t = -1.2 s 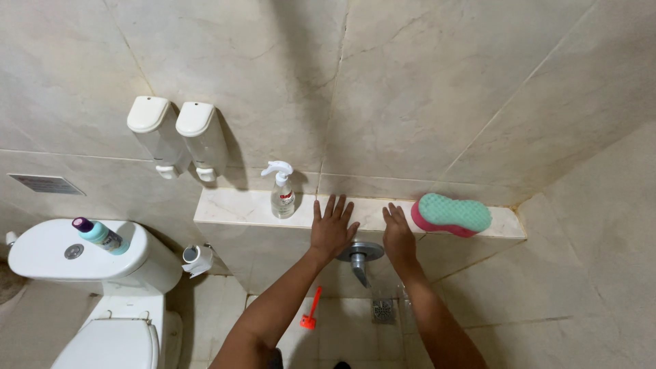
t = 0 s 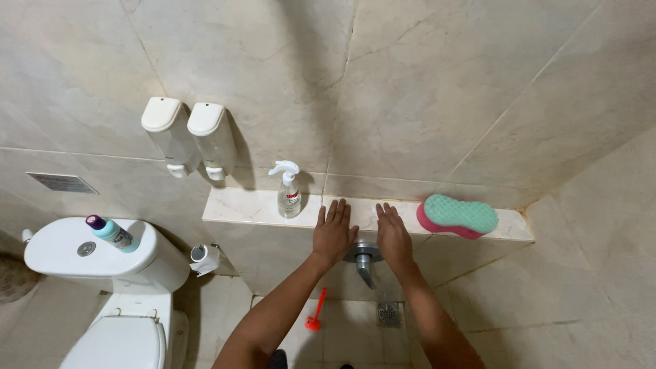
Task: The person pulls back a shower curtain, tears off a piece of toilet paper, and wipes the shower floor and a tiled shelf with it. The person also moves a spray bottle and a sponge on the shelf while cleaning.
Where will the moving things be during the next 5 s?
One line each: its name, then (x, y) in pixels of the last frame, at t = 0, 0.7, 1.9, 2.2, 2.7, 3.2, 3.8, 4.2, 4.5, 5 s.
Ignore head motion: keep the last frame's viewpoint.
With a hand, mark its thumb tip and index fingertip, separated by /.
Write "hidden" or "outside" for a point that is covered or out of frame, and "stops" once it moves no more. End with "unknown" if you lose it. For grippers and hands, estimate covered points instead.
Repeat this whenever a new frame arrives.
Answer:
right hand: (381, 221)/(379, 205) (391, 219)/(385, 206) (382, 223)/(392, 206) stops

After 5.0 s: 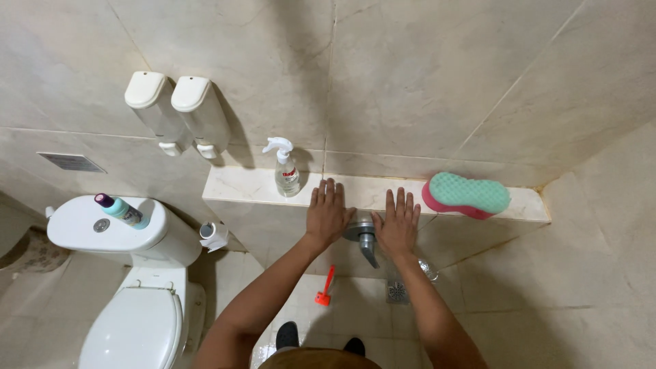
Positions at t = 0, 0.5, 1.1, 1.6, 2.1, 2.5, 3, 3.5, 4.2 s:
left hand: (354, 209)/(337, 183) (364, 212)/(346, 184) (361, 212)/(349, 189) (388, 214)/(369, 190) (386, 224)/(369, 199) (384, 220)/(370, 198) (360, 229)/(370, 213) (349, 210)/(349, 190) (329, 212)/(336, 196)
right hand: (373, 212)/(390, 189) (371, 213)/(390, 189) (377, 213)/(396, 190) (387, 217)/(402, 193) (385, 216)/(404, 193) (386, 217)/(405, 194) (382, 216)/(400, 193) (379, 214)/(398, 191) (371, 210)/(390, 190)

